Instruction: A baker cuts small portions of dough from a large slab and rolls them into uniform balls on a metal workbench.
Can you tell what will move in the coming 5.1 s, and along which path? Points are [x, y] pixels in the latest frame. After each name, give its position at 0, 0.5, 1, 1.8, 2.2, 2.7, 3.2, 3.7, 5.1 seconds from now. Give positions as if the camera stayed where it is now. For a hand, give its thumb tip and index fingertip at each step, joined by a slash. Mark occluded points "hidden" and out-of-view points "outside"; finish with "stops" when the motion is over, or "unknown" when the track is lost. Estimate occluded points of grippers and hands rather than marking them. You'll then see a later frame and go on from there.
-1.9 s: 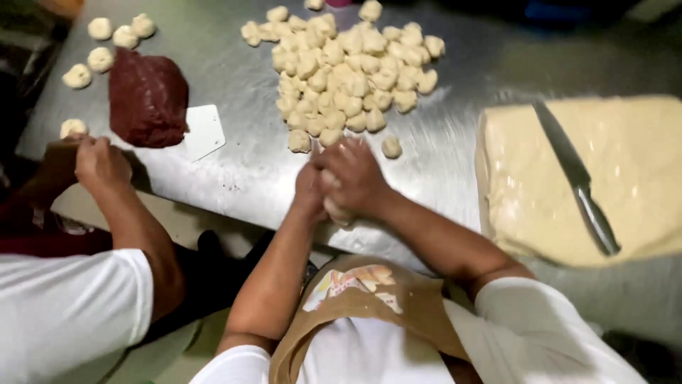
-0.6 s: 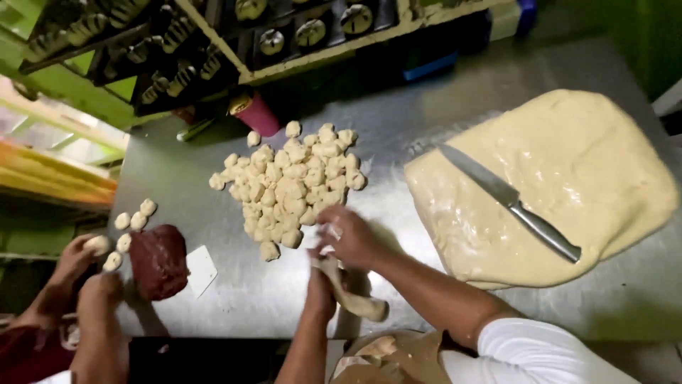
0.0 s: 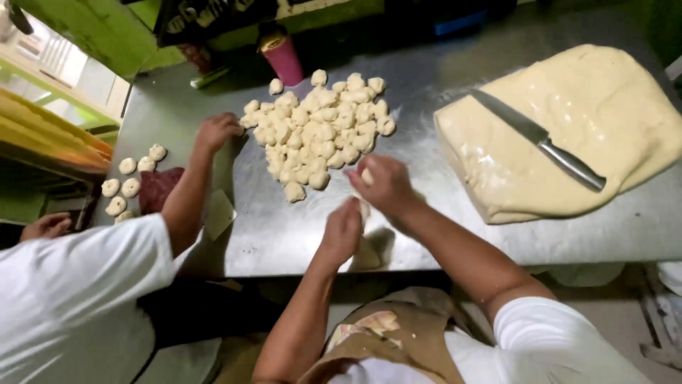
strip of dough: [362, 226] [356, 272] [416, 243] [393, 237] [350, 280] [347, 263] [379, 239] [381, 240] outside
left hand: [364, 212]/[371, 220] [335, 231]/[356, 226] [431, 238]/[438, 229] [401, 221]/[400, 217] [338, 251]/[335, 223] [336, 235]/[354, 243] [384, 239]/[349, 210] [353, 202]/[379, 217] [552, 354]/[508, 328]
right hand: [349, 172]/[358, 168] [319, 217]/[333, 213] [376, 161]/[387, 144] [366, 176]/[373, 165] [329, 260]/[334, 239] [326, 241]/[334, 232] [372, 214]/[364, 187] [371, 254]/[363, 220] [352, 261]/[343, 208]

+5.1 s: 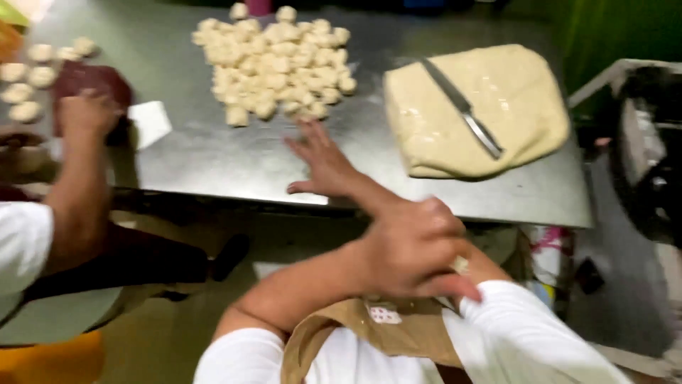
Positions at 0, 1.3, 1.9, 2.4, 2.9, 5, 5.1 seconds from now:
steel kitchen knife: [462, 108] [435, 108] [428, 119] [474, 272] [484, 103] stops
strip of dough: hidden hidden [412, 129] [331, 164] [339, 169] [333, 160] [333, 160]
left hand: [439, 236]/[412, 222] [408, 117]/[402, 84] [399, 109]/[396, 94] [296, 172]/[282, 164] [326, 185]/[321, 169] unknown
right hand: [292, 190]/[291, 139] [428, 119]/[443, 93] [421, 116]/[420, 89] [480, 275]/[470, 233] [402, 177]/[398, 159] [515, 173]/[531, 140] [516, 169]/[536, 137]

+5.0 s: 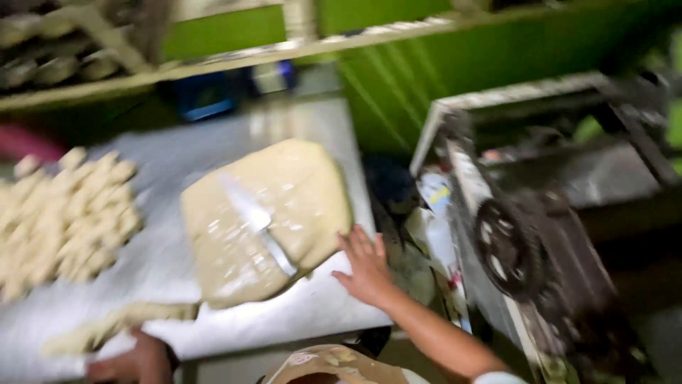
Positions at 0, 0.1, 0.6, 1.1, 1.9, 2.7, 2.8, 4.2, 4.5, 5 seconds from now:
strip of dough: [123, 323] [123, 323] [123, 323] [46, 375] [53, 358] [45, 352] [64, 354] [57, 337] [36, 342] [55, 355]
right hand: [333, 273]/[339, 235] [337, 267]/[345, 231] [185, 319]/[182, 280] outside [120, 261]/[131, 236] [102, 236]/[118, 217] [85, 249]/[99, 227] [69, 233]/[88, 224] [24, 307]/[43, 292] [64, 266]/[81, 254]

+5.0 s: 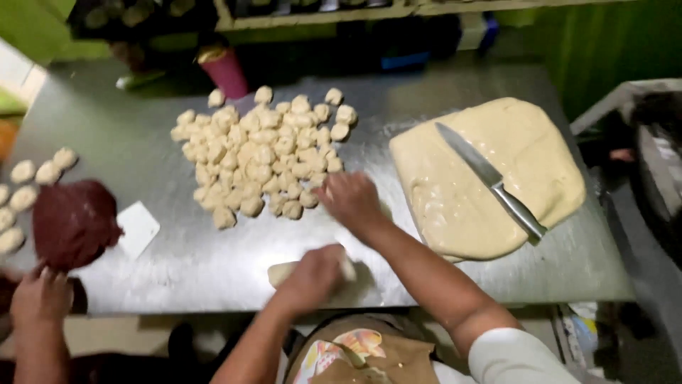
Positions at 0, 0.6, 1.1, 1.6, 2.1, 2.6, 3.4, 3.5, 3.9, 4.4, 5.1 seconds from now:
strip of dough: [311, 272] [277, 279] [320, 252] [320, 256] [280, 271] [334, 259] [301, 247] [299, 265] [263, 259] [337, 255] [294, 245]
left hand: [337, 246]/[344, 238] [280, 234]/[303, 245] [301, 219]/[302, 198] [307, 203]/[326, 216] [263, 214]/[294, 203] [328, 232]/[337, 237] [296, 226]/[311, 224] [313, 254]/[316, 256] [229, 217]/[265, 205] [343, 243]/[343, 254] [293, 232]/[301, 231]
right hand: [317, 188]/[329, 179] [268, 253]/[277, 230] [311, 222]/[323, 209] [304, 204]/[308, 202] [256, 238]/[273, 238] [302, 169]/[315, 159] [282, 199]/[290, 195] [282, 178]/[297, 163] [250, 205]/[267, 210] [283, 143]/[304, 114] [263, 201]/[269, 186]

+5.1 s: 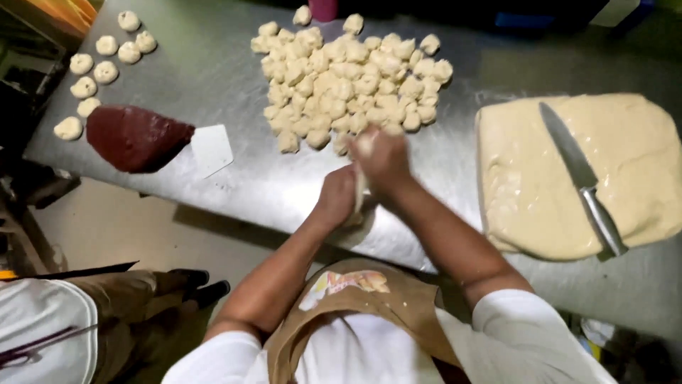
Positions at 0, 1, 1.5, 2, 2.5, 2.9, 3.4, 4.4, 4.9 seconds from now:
steel kitchen knife: [584, 181] [584, 181] [584, 181] [584, 181] [584, 181] [584, 181] [584, 181] [508, 182] [546, 189]
strip of dough: [359, 197] [379, 239] [353, 169] [322, 228] [288, 213] [426, 281] [252, 127] hidden hidden
left hand: [360, 184]/[365, 186] [381, 219]/[374, 219] [334, 148]/[346, 151] [334, 222]/[329, 233] [296, 185]/[308, 187] [423, 268]/[417, 272] [250, 129]/[234, 121] [330, 193]/[307, 172] [311, 166]/[305, 154]
right hand: [344, 146]/[353, 132] [331, 125]/[351, 101] [329, 118]/[342, 113] [307, 182]/[313, 151] [260, 225]/[267, 183] [359, 169]/[380, 138] [422, 210]/[428, 185] [508, 185]/[510, 165] [534, 200]/[527, 178]

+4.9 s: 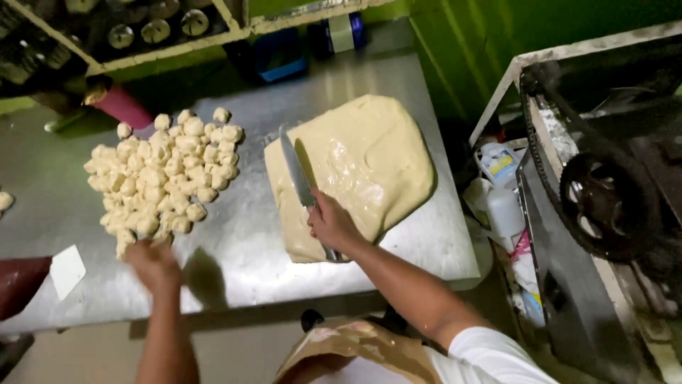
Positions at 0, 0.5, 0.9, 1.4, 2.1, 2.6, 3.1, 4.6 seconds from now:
steel kitchen knife: [308, 198] [315, 189] [274, 163] [290, 171] outside [341, 199] [341, 176] [341, 176]
strip of dough: hidden hidden hidden [304, 200] [240, 260] [232, 275] [152, 293] [189, 274]
small dough ball: [144, 254] [124, 277] stops
left hand: [161, 249]/[149, 242] [240, 204]/[203, 182] [287, 188]/[277, 172] [290, 175]/[281, 172] [212, 275]/[182, 260] [306, 286]/[298, 272] [144, 283]/[194, 270] [201, 241]/[223, 228]
right hand: [311, 208]/[313, 191] [314, 199]/[318, 189] [272, 183]/[276, 153] [291, 186]/[289, 159] outside/[386, 339] [340, 248]/[358, 226] [137, 337]/[155, 308] [181, 253]/[193, 238]

